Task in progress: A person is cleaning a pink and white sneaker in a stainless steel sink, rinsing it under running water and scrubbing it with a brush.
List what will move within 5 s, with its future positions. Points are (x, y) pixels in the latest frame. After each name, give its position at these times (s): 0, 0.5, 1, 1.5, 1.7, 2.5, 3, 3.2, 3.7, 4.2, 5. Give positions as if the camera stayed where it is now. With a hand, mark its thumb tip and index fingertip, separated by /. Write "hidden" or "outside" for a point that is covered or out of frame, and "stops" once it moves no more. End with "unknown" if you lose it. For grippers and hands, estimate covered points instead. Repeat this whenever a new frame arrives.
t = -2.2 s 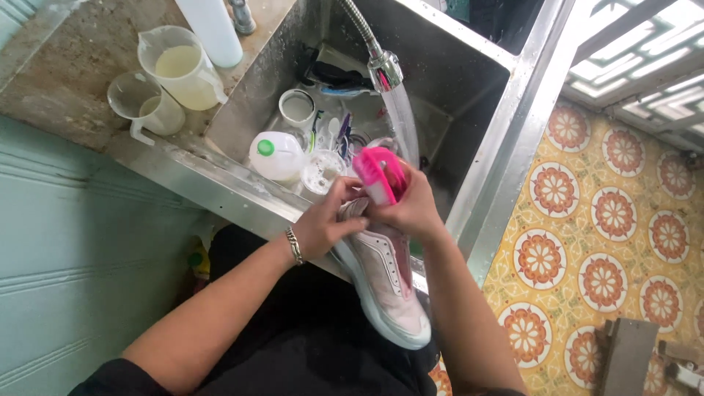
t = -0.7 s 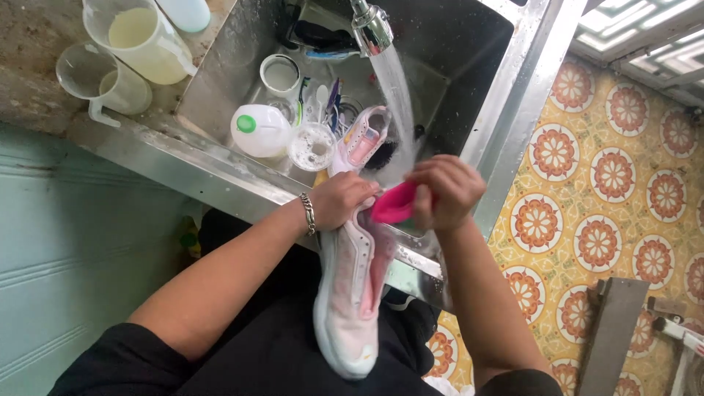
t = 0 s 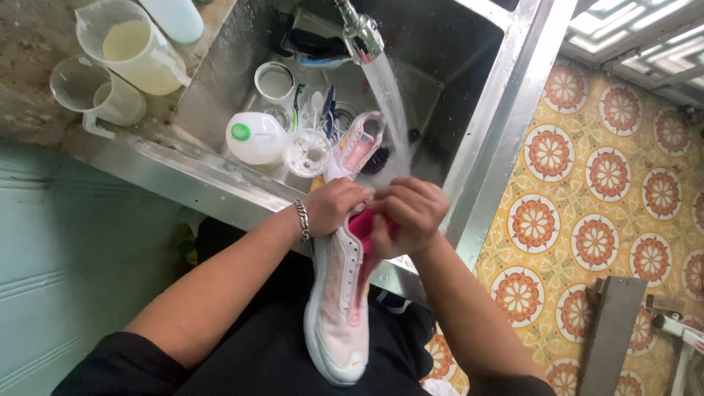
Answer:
pink and white sneaker: (341, 291) (343, 295) (343, 298) (346, 295) (346, 294) (346, 294) (338, 294) (335, 291) (338, 280) (354, 259) (409, 102)
pink scrub brush: (368, 223) (374, 223) (382, 220) (389, 213) (381, 223) (373, 231) (361, 231) (418, 180) (410, 191) (381, 181) (390, 179)
left hand: (370, 207)/(372, 201) (370, 208)/(373, 200) (371, 212)/(370, 208) (369, 210)/(369, 206) (372, 210)/(371, 205) (370, 208)/(373, 205) (367, 206)/(369, 203) (357, 201)/(360, 195) (346, 188)/(352, 182) (337, 178)/(340, 158) (372, 99)/(375, 104)
right hand: (382, 215)/(385, 209) (386, 213)/(388, 208) (390, 211)/(393, 210) (396, 203)/(399, 202) (389, 213)/(393, 206) (385, 221)/(391, 215) (378, 221)/(385, 219) (437, 171)/(441, 176) (447, 171)/(408, 183) (381, 166)/(399, 166) (404, 104)/(439, 98)

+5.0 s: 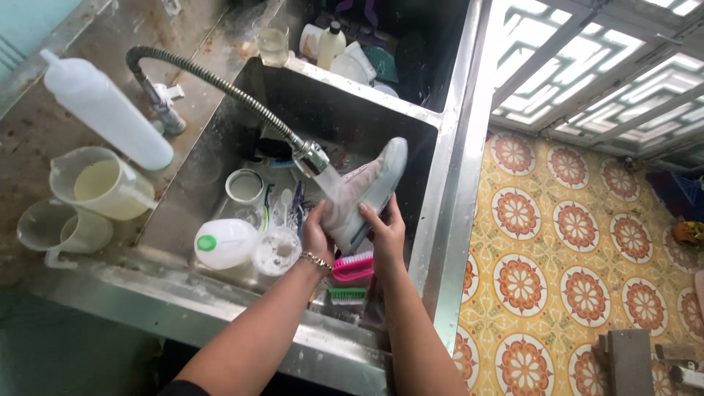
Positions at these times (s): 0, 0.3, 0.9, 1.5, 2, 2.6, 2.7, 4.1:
pink and white sneaker: (363, 195) (366, 198) (365, 208) (380, 181) (379, 181) (355, 207) (357, 211) (314, 238)
left hand: (330, 195)/(334, 198) (358, 210)/(349, 221) (363, 186)/(352, 206) (358, 195)/(360, 208) (329, 200)/(331, 195) (358, 221)/(351, 210) (355, 222)/(353, 218) (306, 218)/(298, 207)
right hand: (356, 201)/(389, 188) (373, 200)/(382, 192) (361, 202)/(363, 204) (366, 205)/(416, 178) (368, 215)/(417, 176) (354, 200)/(354, 198) (353, 204)/(356, 207) (375, 303)/(377, 234)

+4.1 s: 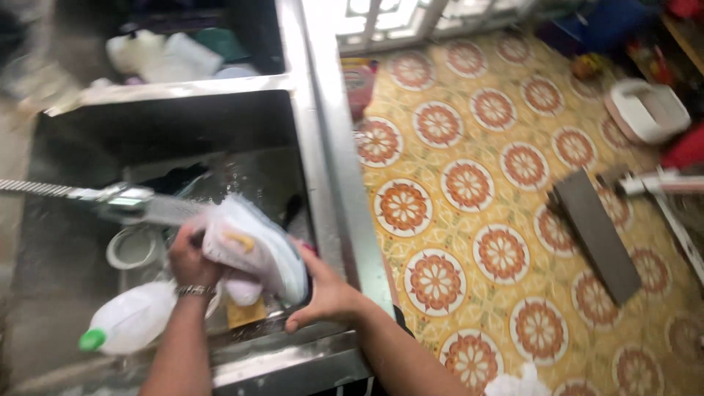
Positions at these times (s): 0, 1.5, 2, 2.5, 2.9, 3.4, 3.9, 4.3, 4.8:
pink and white sneaker: (253, 247) (360, 151) hidden hidden hidden hidden hidden hidden hidden
pink and white sneaker: (243, 286) (243, 286) (243, 286) (248, 225) (257, 220) (274, 219) (257, 249) (251, 255) (247, 262)
left hand: (223, 236)/(211, 228) (405, 210)/(363, 151) (382, 184)/(351, 142) (200, 312)/(208, 298) (167, 344)/(172, 328) (168, 343)/(178, 328) (64, 182)/(57, 180) (43, 185)/(26, 182) (142, 237)/(128, 225)
right hand: (289, 326)/(284, 236) (359, 195)/(365, 175) (400, 191)/(404, 184) (258, 247)/(258, 233) (240, 250)/(257, 233) (266, 221)/(275, 220) (244, 262)/(252, 264) (242, 270)/(255, 271) (251, 266)/(259, 264)

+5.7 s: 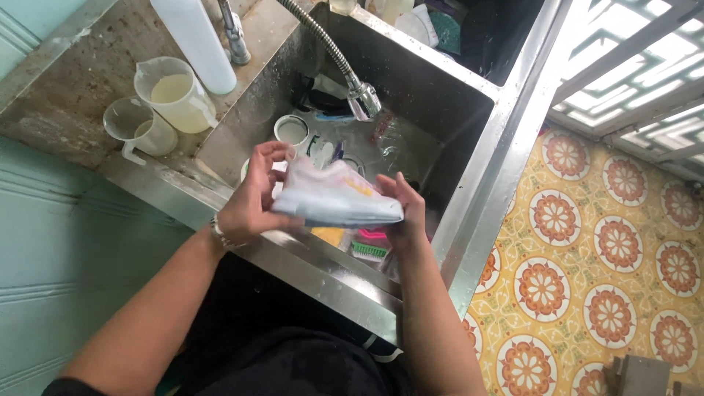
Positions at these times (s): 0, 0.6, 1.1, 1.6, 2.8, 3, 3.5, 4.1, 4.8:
pink and white sneaker: (336, 196) (301, 225) (299, 221) (291, 236) (280, 255) (278, 264) (284, 258) (333, 276) (331, 279)
black long-handled brush: hidden (388, 199) (369, 185) (321, 195) (304, 192) (319, 195) (331, 185) (349, 283) (337, 279)
left hand: (306, 229)/(286, 153) (285, 309)/(281, 261) (281, 266)/(261, 278) (245, 261)/(225, 273) (243, 246)/(257, 224) (238, 276)/(258, 220) (261, 283)/(256, 224) (310, 296)/(319, 249) (311, 290)/(318, 248)
right hand: (406, 175)/(379, 178) (391, 203)/(391, 195) (392, 201)/(391, 197) (342, 203)/(340, 195) (343, 241)/(366, 259) (346, 189)/(345, 172) (356, 207)/(357, 191) (387, 292)/(367, 281) (361, 311)/(343, 288)

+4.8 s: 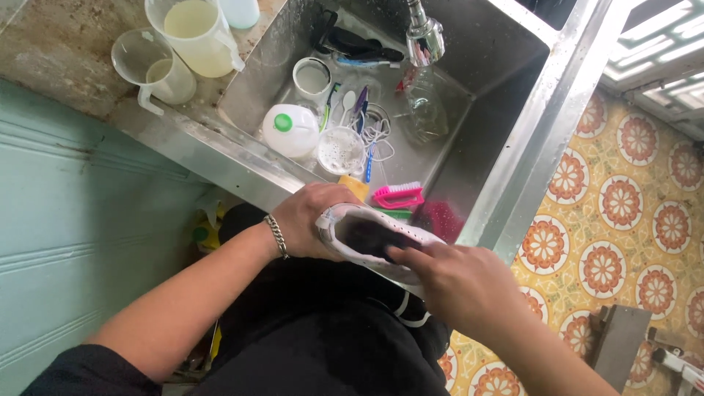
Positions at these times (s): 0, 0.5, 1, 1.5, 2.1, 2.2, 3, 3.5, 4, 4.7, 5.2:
pink and white sneaker: (380, 244) (373, 235) (380, 241) (376, 239) (389, 202) (394, 195) (362, 151) (393, 85) (298, 106) (401, 138) (409, 151)
black long-handled brush: (387, 244) (364, 232) (391, 243) (374, 240) (475, 224) (475, 207) (467, 167) (366, 168) (380, 145) (423, 181) (450, 185)
left hand: (355, 253)/(362, 210) (355, 253)/(361, 213) (355, 252)/(363, 213) (354, 256)/(361, 215) (368, 217)/(360, 193) (373, 214)/(363, 189) (348, 135)/(362, 151) (377, 137)/(350, 44) (285, 93)/(303, 106) (418, 124)/(390, 139) (419, 136)/(403, 158)
right hand: (409, 275)/(388, 252) (385, 265)/(376, 251) (411, 268)/(399, 261) (392, 266)/(384, 251) (448, 265)/(460, 250) (414, 238)/(435, 232) (439, 198)/(435, 196) (384, 185)/(375, 174) (395, 174)/(388, 148) (435, 200)/(432, 194) (459, 209)/(458, 194)

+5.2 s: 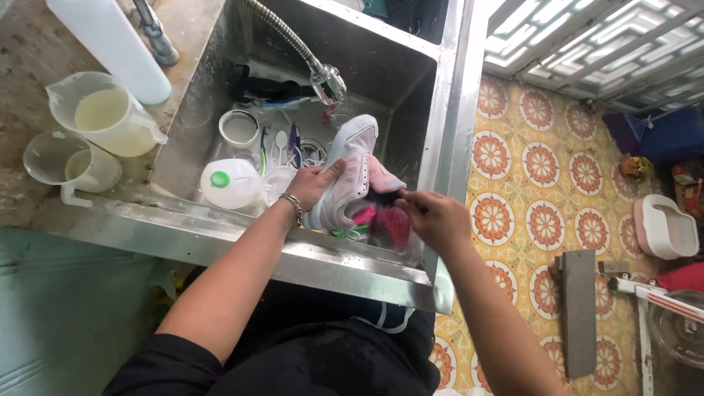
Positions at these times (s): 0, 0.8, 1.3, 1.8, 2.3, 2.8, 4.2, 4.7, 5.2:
black long-handled brush: (387, 197) (392, 206) (362, 219) (388, 203) (361, 216) (387, 205) (382, 205) (355, 221) (383, 208)
right hand: (402, 214)/(398, 202) (402, 219)/(403, 212) (383, 223)/(385, 217) (401, 211)/(400, 203) (385, 220)/(387, 214) (402, 211)/(401, 206) (391, 212)/(392, 209) (374, 223)/(375, 220) (392, 217)/(390, 209)

